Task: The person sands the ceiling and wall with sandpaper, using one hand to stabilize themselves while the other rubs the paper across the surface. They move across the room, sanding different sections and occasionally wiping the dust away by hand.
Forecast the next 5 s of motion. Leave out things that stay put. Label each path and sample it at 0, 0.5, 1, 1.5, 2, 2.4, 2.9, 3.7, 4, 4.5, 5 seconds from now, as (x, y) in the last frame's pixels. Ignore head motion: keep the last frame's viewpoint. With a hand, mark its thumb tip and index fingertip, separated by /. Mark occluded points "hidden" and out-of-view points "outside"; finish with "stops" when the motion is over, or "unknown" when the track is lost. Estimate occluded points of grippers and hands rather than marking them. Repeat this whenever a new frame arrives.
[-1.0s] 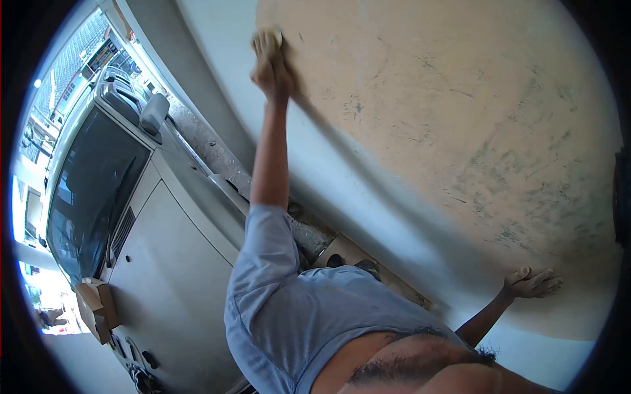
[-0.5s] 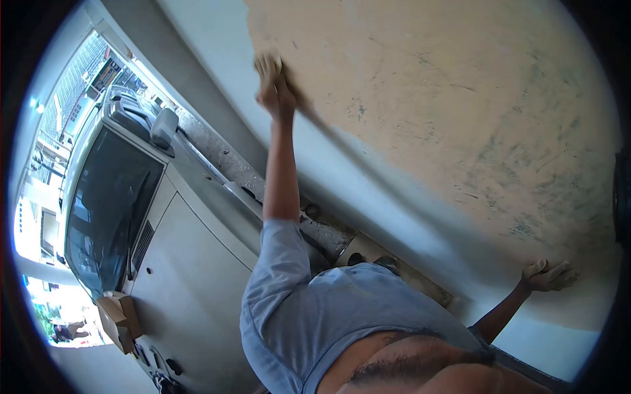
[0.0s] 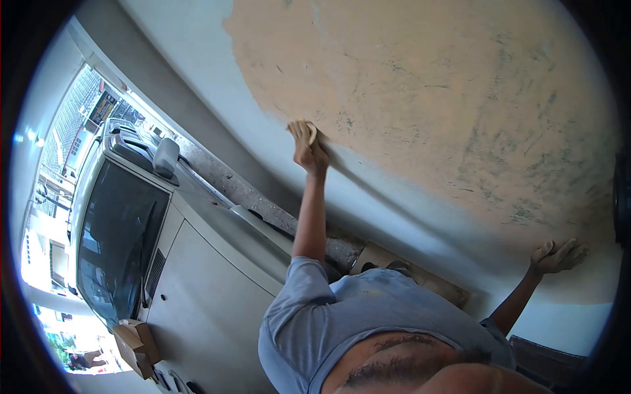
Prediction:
folded yellow sandpaper: (308, 132) (337, 133) (335, 96) (276, 3) (361, 108) (395, 166) (430, 185) (445, 202) (433, 16) (346, 36) (284, 50)
left hand: (306, 127)/(303, 116) (333, 125)/(329, 112) (336, 97)/(333, 82) outside outside (395, 159)/(391, 148) (426, 181)/(429, 167) (443, 192)/(451, 184) (419, 58)/(417, 24) (346, 67)/(333, 43) (291, 79)/(294, 70)

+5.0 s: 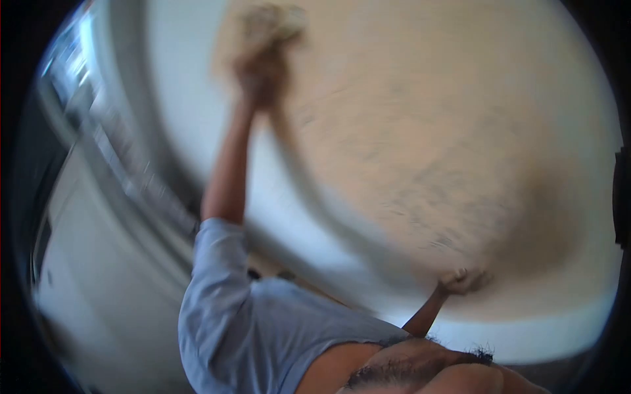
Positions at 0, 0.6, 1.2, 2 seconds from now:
folded yellow sandpaper: (284, 22) outside (246, 3) (243, 30)
left hand: (272, 52)/(278, 46) (280, 15)/outside (248, 18)/(246, 7) (241, 42)/(245, 29)
right hand: (464, 272)/(486, 268) (507, 267)/(528, 263) (480, 271)/(502, 268) (478, 264)/(500, 264)

